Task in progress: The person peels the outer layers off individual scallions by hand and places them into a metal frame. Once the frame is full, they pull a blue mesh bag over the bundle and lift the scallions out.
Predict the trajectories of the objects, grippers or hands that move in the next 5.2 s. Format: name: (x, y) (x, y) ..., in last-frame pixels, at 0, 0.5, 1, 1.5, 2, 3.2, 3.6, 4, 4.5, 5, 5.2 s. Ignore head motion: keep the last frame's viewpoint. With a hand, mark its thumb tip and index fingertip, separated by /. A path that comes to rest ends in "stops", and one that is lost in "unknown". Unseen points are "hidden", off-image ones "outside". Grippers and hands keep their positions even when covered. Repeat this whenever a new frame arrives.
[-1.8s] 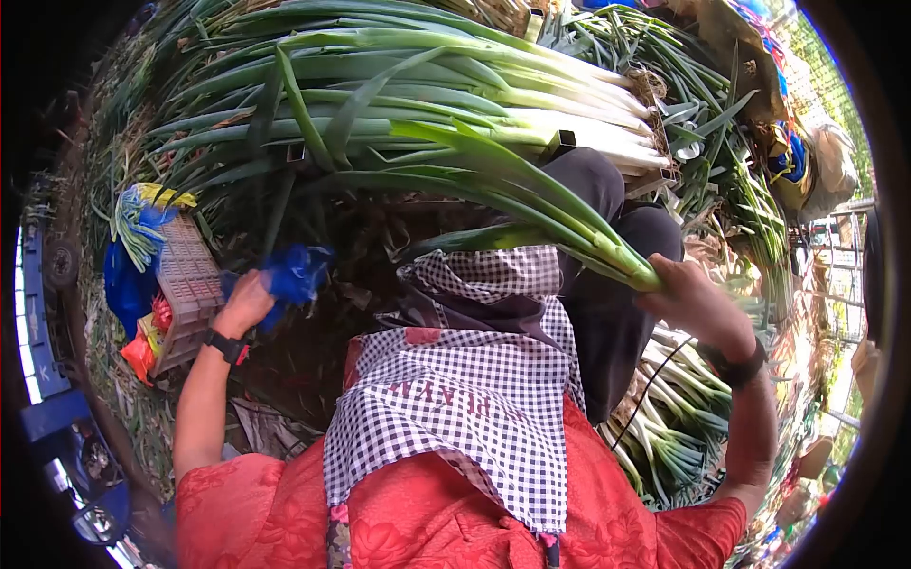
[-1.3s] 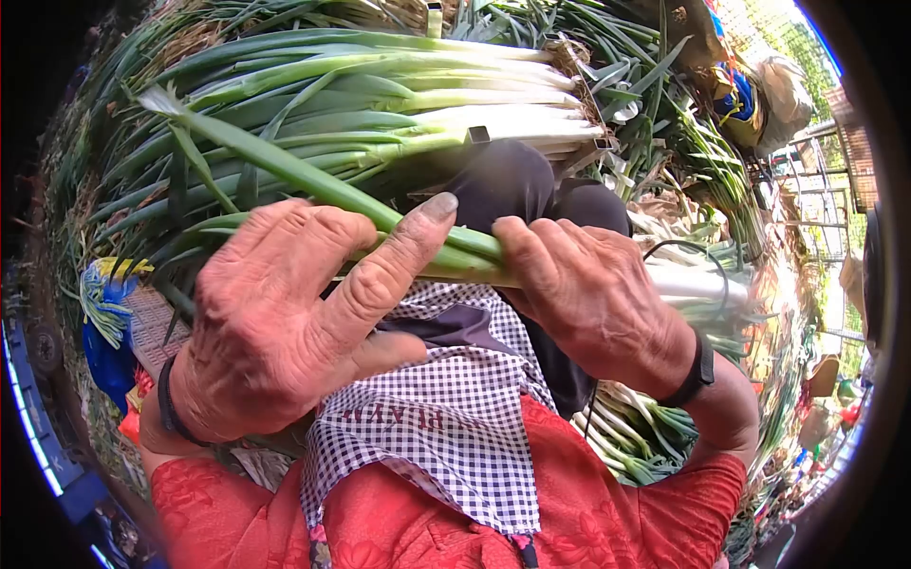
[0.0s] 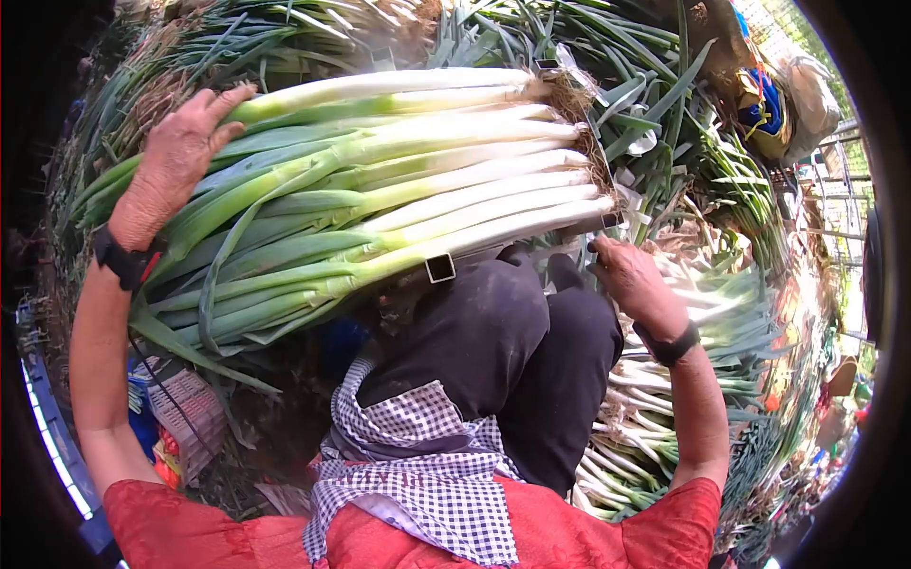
long scallion with green leaves: (306, 97) (340, 122) (339, 124) (347, 125) (350, 114) (317, 132) (338, 127) (355, 122) (356, 119) stops
left hand: (228, 137)/(244, 93) (269, 153)/(294, 121) (268, 161)/(294, 121) (270, 155)/(298, 122) (267, 124)/(276, 117) (283, 142)/(293, 122) (284, 144)/(299, 109) (290, 141)/(310, 113) (292, 137)/(313, 107) (300, 125)/(319, 117) (304, 129)/(321, 114)
right hand: (595, 268)/(605, 258) (526, 103)/(522, 88) (497, 99)/(494, 94) (678, 103)/(671, 95) (566, 100)/(563, 88) (525, 97)/(523, 92) (541, 77)/(538, 77) (523, 95)/(520, 88) (538, 82)/(536, 85) (637, 104)/(635, 97) (562, 92)/(557, 85)

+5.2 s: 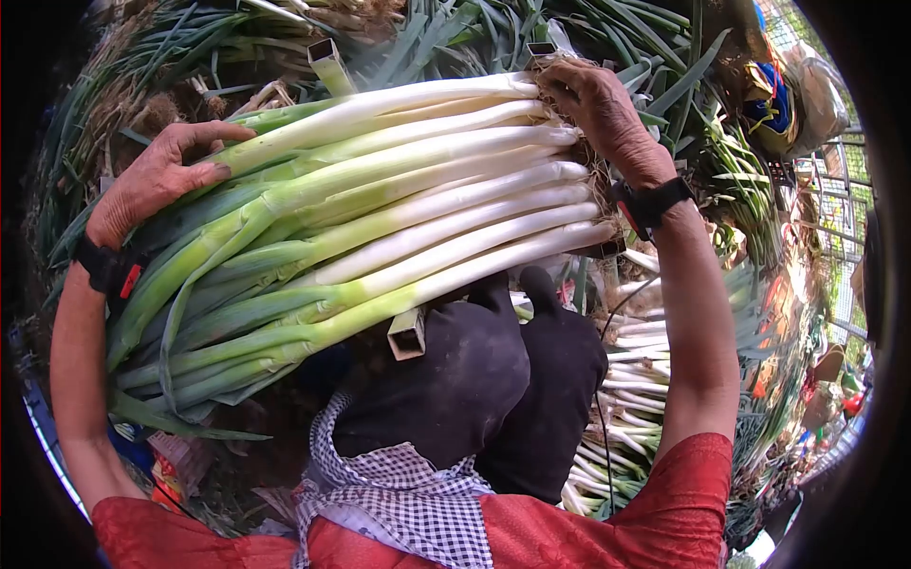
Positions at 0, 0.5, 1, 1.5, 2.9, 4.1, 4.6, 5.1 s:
left hand: (226, 170)/(249, 141) (225, 187)/(237, 151) (216, 157)/(224, 125) (227, 155)/(240, 132) (232, 172)/(244, 145) (223, 193)/(231, 155) (226, 189)/(243, 147) (235, 167)/(254, 141)
right hand: (560, 87)/(555, 77) (530, 91)/(530, 89) (564, 69)/(558, 69) (535, 91)/(533, 76) (512, 90)/(517, 89) (575, 122)/(557, 109) (635, 98)/(621, 99) (583, 135)/(581, 113)

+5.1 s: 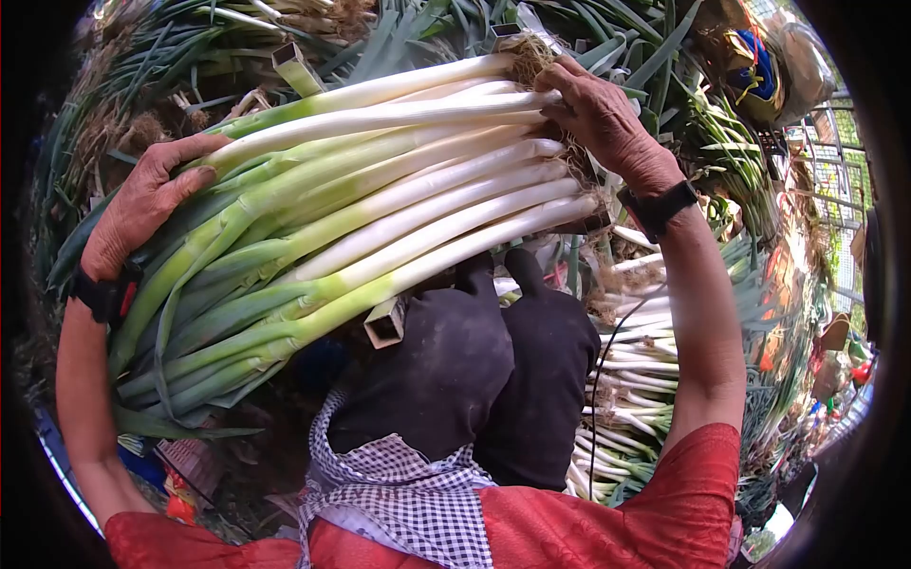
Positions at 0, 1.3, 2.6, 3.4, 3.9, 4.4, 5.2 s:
long scallion with green leaves: (279, 137) (275, 122) (289, 132) (303, 102) hidden hidden hidden
left hand: (209, 174)/(226, 147) (217, 156)/(227, 126) (251, 158)/(262, 105) (231, 121)/(248, 89) (489, 431)/(455, 424) (515, 426)/(517, 407) (482, 441)/(494, 419)
right hand: (554, 110)/(549, 88) (505, 71)/(497, 65) (466, 91)/(470, 80) outside (557, 464)/(567, 458) (572, 477)/(577, 471) (571, 484)/(573, 479)

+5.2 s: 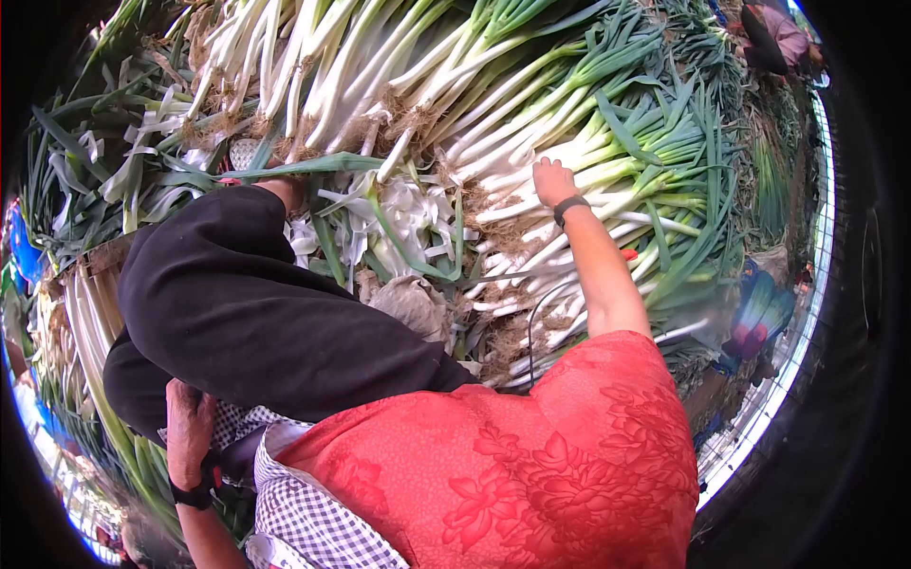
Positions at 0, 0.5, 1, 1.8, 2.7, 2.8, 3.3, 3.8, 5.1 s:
long scallion with curved root end: (591, 156) (591, 156) (587, 165) (342, 161) (100, 485) (77, 492) (79, 412) (113, 358) (110, 348)
thin scallion skin strip: hidden hidden hidden hidden hidden hidden hidden (219, 269) (317, 300)
left hand: (211, 392)/(202, 369) (226, 394)/(217, 364) (229, 391)/(218, 357) (154, 388)/(133, 359) (149, 470)/(145, 444) (183, 467)/(160, 438) (37, 355)/(55, 284) (48, 338)/(54, 318) (50, 384)/(53, 326)
right hand: (542, 180)/(539, 172) (539, 195)/(536, 188) (523, 203)/(528, 191) (329, 180)/(306, 165) (219, 181)/(199, 180) (129, 197)/(124, 193) (107, 367)/(131, 350) (230, 286)/(233, 300) (317, 288)/(328, 283)

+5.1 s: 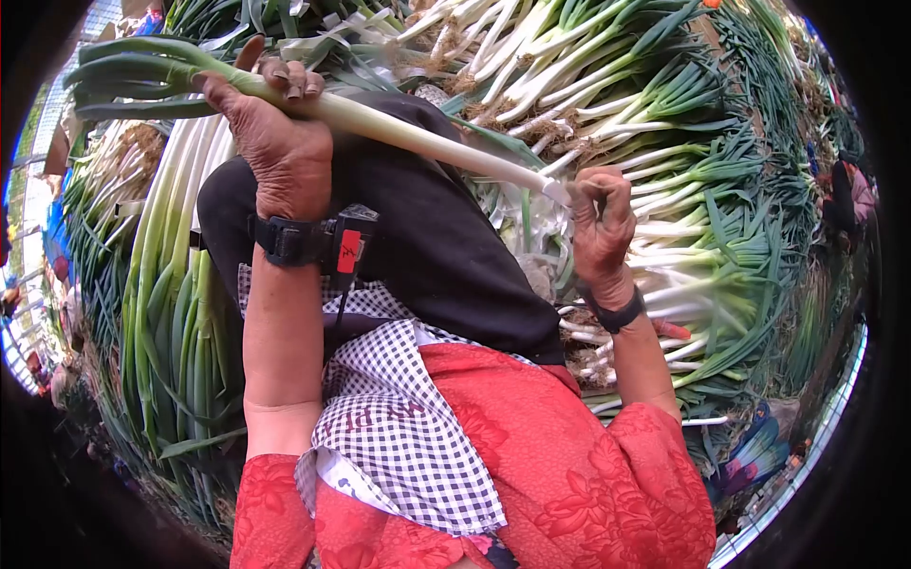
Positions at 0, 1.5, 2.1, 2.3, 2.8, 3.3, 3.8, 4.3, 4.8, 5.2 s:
long scallion with curved root end: (320, 107) (251, 122) (289, 77) (297, 87) (82, 134) (156, 292) (185, 287) (195, 281) (218, 271) (179, 298)
thin scallion skin strip: (562, 195) (588, 246) hidden hidden hidden hidden hidden hidden hidden hidden
left hand: (193, 79)/(263, 41) (100, 112)/(147, 80) (198, 93)/(278, 29) (203, 93)/(259, 50) unknown
right hand: (570, 186)/(582, 186) (592, 246)/(596, 237) (371, 86)/(353, 34) (441, 102)/(433, 81) (424, 60)/(394, 36) (220, 102)/(206, 108) (229, 130)/(218, 131) (233, 122)/(219, 129) stops

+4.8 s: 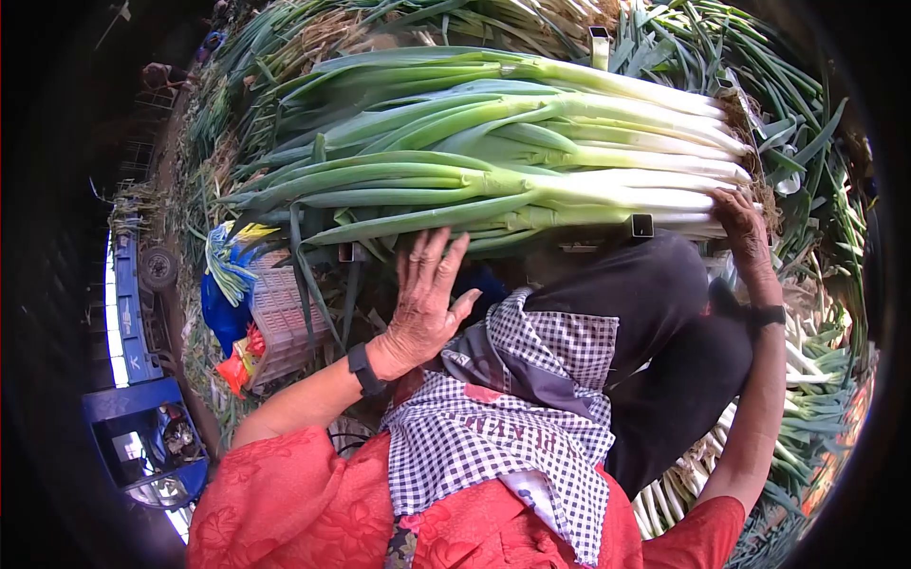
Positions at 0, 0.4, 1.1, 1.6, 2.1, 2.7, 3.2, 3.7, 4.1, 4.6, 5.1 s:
long scallion with curved root end: (548, 189) (537, 180) (542, 172) (552, 175) (574, 186) (619, 174) hidden hidden hidden hidden hidden
slender scallion: hidden hidden hidden hidden hidden hidden (639, 542) (641, 529) (691, 522) stops
white-stalked scallion: hidden hidden hidden hidden hidden hidden hidden hidden (650, 544) (642, 527) (660, 526)
left hand: (467, 291)/(467, 237) (373, 239)/(361, 206) (275, 167)/(287, 182) (291, 91)/(292, 45) (515, 228)/(570, 176) (528, 223)/(574, 180) (656, 198)/(666, 178) (706, 334)/(715, 318) (709, 367)/(717, 351) (700, 377)/(707, 361) (688, 381)/(697, 369)
right hand: (721, 213)/(713, 194) (722, 211)/(713, 192) (723, 213)/(716, 193) (723, 211)/(719, 193) (730, 213)/(724, 193) (759, 375)/(759, 363) (623, 509)/(621, 505) (640, 512)/(633, 512) (681, 503)/(680, 498) (640, 505)/(636, 502) (656, 499)/(649, 484)

